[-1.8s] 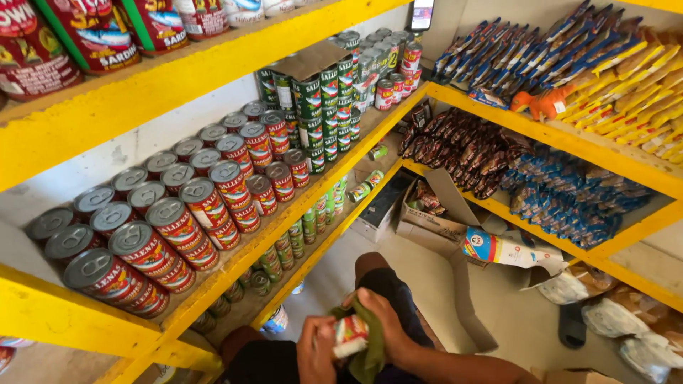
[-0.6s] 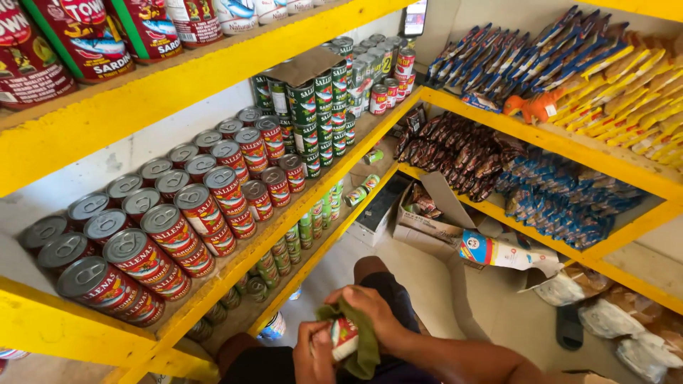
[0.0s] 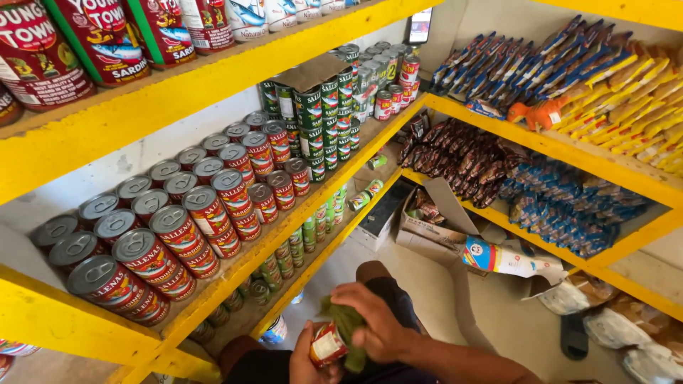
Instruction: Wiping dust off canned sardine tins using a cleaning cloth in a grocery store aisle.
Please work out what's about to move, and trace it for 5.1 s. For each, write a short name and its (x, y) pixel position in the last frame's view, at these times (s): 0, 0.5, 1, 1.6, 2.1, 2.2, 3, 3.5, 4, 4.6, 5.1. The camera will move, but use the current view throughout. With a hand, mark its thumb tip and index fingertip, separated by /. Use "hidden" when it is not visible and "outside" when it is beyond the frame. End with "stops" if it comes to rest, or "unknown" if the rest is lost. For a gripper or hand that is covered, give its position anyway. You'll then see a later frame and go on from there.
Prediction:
red sardine can: (328, 343) (338, 354) (331, 334) (329, 334) (327, 335) (332, 334) (344, 336) (349, 359) hidden hidden (349, 353)
green cleaning cloth: (350, 329) (360, 345) (352, 345) (320, 351) (356, 330) (361, 325) (371, 321) (361, 331) (347, 328) (341, 356) (357, 325)
left hand: (304, 326)/(330, 326) (323, 329)/(348, 332) (308, 340)/(307, 326) (354, 294)/(345, 287) (329, 365)/(314, 337) (335, 345)/(309, 324) (313, 333)/(340, 319) (335, 337)/(350, 327) unknown
right hand: (356, 322)/(334, 302) (370, 360)/(358, 336) (353, 307)/(341, 309) (350, 360)/(339, 350) (346, 324)/(342, 302) (351, 327)/(347, 304) (361, 330)/(356, 309) (347, 333)/(339, 311) (325, 320)/(316, 302) (341, 371)/(328, 365) (354, 324)/(347, 303)

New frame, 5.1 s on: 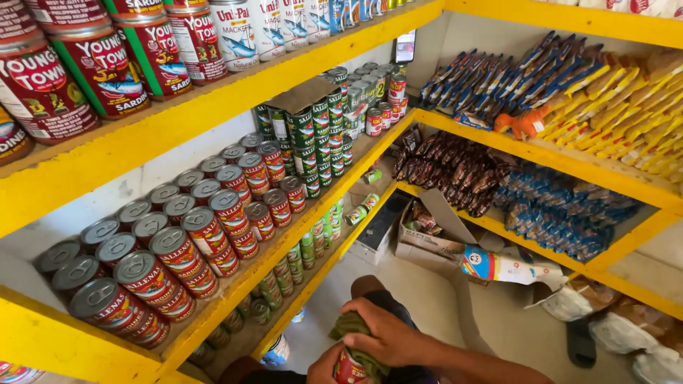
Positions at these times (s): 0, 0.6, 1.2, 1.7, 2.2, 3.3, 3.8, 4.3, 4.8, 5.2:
red sardine can: (350, 368) (336, 362) (338, 364) (340, 369) (339, 368) (339, 368) (337, 361) (339, 370) (337, 358) (329, 357)
green cleaning cloth: (355, 336) (362, 349) (367, 352) (368, 351) (367, 351) (356, 339) (357, 342) (344, 329) (324, 314) (330, 317)
left hand: outside/(353, 343) (354, 382)/(338, 341) outside/(344, 344) outside/(346, 347) outside/(345, 348) (348, 365)/(334, 342) (326, 351)/(350, 349) (319, 354)/(354, 352) (314, 351)/(325, 330) (310, 349)/(327, 328)
right hand: (352, 335)/(345, 314) (352, 340)/(340, 327) (361, 345)/(350, 339) (361, 347)/(351, 342) (359, 348)/(349, 342) (345, 325)/(334, 319) (351, 356)/(339, 322) (335, 337)/(325, 309) (314, 320)/(307, 289) (318, 317)/(307, 301)

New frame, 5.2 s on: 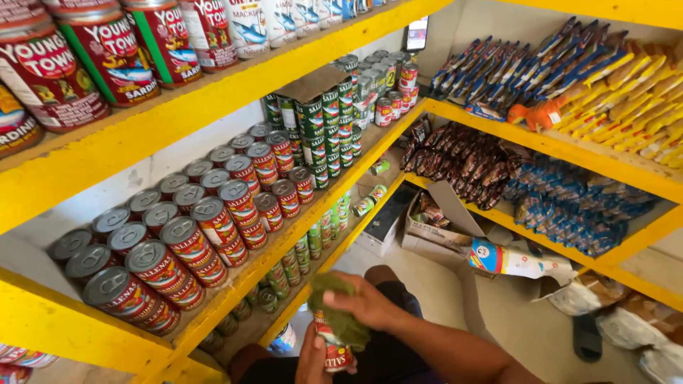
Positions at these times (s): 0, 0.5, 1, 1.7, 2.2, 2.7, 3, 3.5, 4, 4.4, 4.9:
red sardine can: (335, 347) (318, 333) (328, 357) (341, 356) (345, 351) (348, 359) (314, 322) (333, 341) (316, 318) (335, 354) (336, 348)
green cleaning cloth: (338, 308) (351, 337) (361, 345) (371, 344) (379, 345) (372, 328) (340, 352) (346, 304) (344, 343) (366, 346) (371, 334)
left hand: (317, 339)/(333, 318) (327, 348)/(305, 314) (313, 333)/(334, 328) (327, 337)/(349, 340) (321, 338)/(350, 332) (328, 342)/(357, 341) (312, 333)/(325, 321) (315, 339)/(337, 326) (304, 334)/(324, 317) (319, 338)/(335, 323) (347, 354)/(334, 333)
right hand: (326, 308)/(315, 292) (342, 354)/(341, 299) (356, 370)/(340, 322) (365, 363)/(352, 321) (374, 359)/(358, 317) (364, 339)/(351, 311) (339, 361)/(328, 325) (340, 296)/(330, 291) (331, 367)/(336, 316) (366, 365)/(347, 322) (363, 326)/(357, 320)

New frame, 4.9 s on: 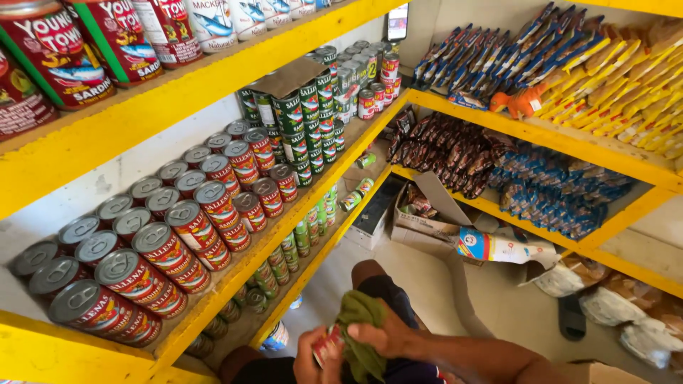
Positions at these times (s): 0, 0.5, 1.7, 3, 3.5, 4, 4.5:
red sardine can: (329, 346) (341, 340) (326, 333) (327, 349) (297, 325) (331, 343) (330, 348)
green cleaning cloth: (362, 331) (367, 316) (363, 304) (338, 317) (321, 352) (359, 349) (358, 349)
left hand: (340, 350)/(326, 331) (354, 349)/(335, 328) (321, 338)/(332, 319) (310, 338)/(324, 316) (290, 334)/(296, 315) (309, 332)/(331, 329) (320, 344)/(322, 334)
right hand: (354, 324)/(348, 318) (357, 312)/(348, 309) (356, 307)/(352, 282) (327, 301)/(310, 287) (315, 357)/(303, 334) (345, 361)/(331, 328) (346, 351)/(333, 316)

